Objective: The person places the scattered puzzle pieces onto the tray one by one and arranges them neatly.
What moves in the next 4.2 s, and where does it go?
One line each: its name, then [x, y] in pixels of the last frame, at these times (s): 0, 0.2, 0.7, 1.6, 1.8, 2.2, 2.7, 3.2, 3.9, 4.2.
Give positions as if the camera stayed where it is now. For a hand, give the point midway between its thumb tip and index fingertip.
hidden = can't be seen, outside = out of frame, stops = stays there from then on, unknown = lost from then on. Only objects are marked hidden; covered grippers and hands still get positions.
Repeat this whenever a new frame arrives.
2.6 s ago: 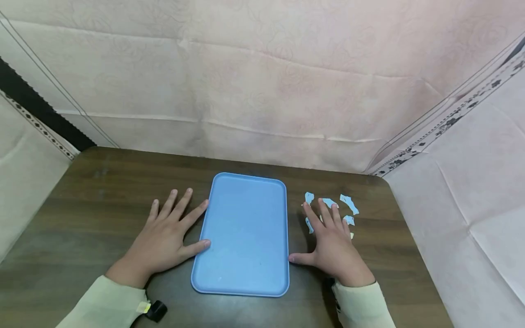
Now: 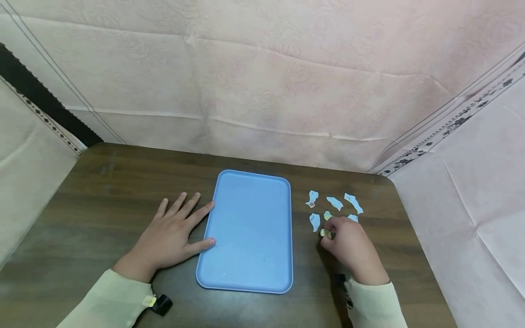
small yellow puzzle piece: [324, 233] [319, 227] [295, 207] [249, 185] [242, 185] [233, 191] stops
right hand: [324, 236] [320, 230] [295, 210] [248, 187] [241, 186] [233, 192] [232, 195] [232, 193] [265, 188] [289, 196]

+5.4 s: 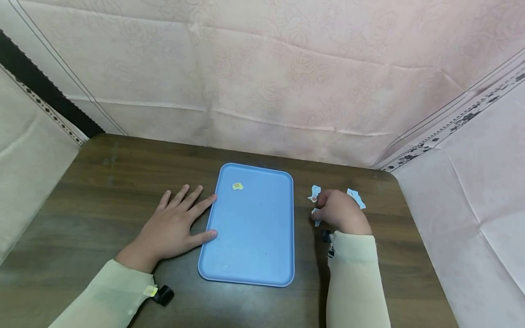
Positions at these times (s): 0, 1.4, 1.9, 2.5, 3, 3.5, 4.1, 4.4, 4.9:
tapered blue puzzle piece with dark marks: [316, 217] [316, 214] [310, 192] [285, 179] [267, 180] [259, 183] [257, 189] stops
right hand: [315, 214] [314, 212] [309, 194] [283, 179] [265, 180] [258, 183] [256, 189] [256, 188] [270, 182]

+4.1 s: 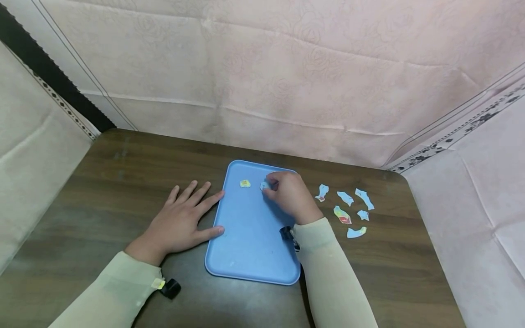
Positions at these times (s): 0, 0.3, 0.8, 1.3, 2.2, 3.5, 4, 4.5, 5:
blue puzzle piece with red spot: [322, 192] [322, 192] [322, 192] [323, 192] [323, 191] [322, 186] [316, 175] [298, 178] [287, 185]
right hand: [263, 187] [263, 186] [277, 180] [308, 175] [319, 190] [319, 187] [313, 177] [298, 178] [287, 184]

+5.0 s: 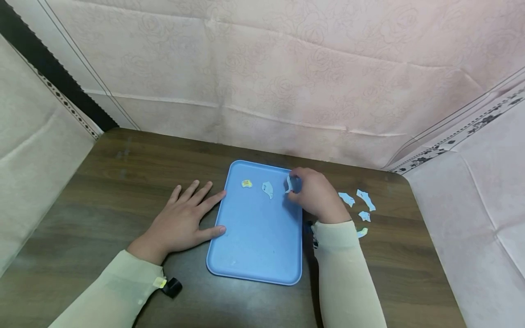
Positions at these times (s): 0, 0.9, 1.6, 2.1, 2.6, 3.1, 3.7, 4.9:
green, yellow and red puzzle piece: hidden [345, 216] [345, 216] [345, 216] [345, 216] [339, 211] [338, 210] [326, 179]
right hand: [288, 184] [287, 189] [297, 184] [322, 183] [336, 199] [339, 210] [340, 213] [323, 182]

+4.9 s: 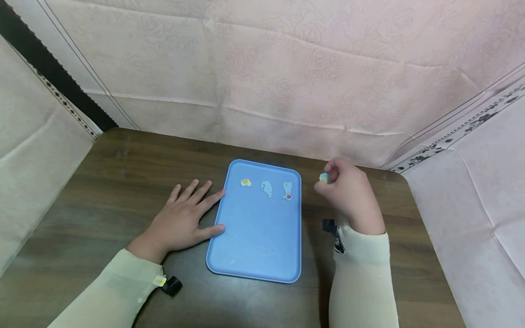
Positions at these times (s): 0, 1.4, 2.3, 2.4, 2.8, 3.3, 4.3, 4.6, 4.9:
green, yellow and red puzzle piece: [325, 178] [243, 201] [242, 205] [242, 205] [245, 210] stops
right hand: [322, 180] [240, 202] [240, 203] [241, 202] [261, 189] [317, 177] [346, 191] [343, 194] [343, 196]

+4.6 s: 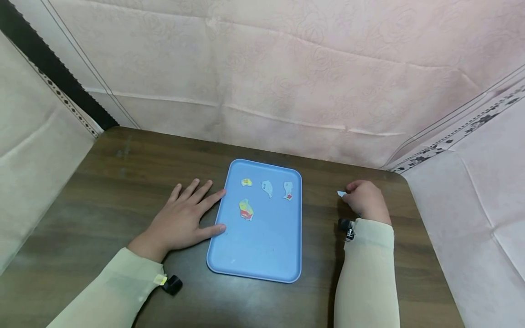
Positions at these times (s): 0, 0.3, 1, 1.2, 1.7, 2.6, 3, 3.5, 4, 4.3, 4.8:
plain light blue puzzle piece: [343, 194] [343, 194] [342, 191] [342, 187] [342, 179] [327, 181] [304, 186] [285, 190] [271, 197] [266, 201] [265, 203]
right hand: [344, 194] [343, 196] [342, 196] [341, 193] [341, 184] [326, 187] [303, 191] [284, 198] [272, 207] [270, 209] [266, 211]

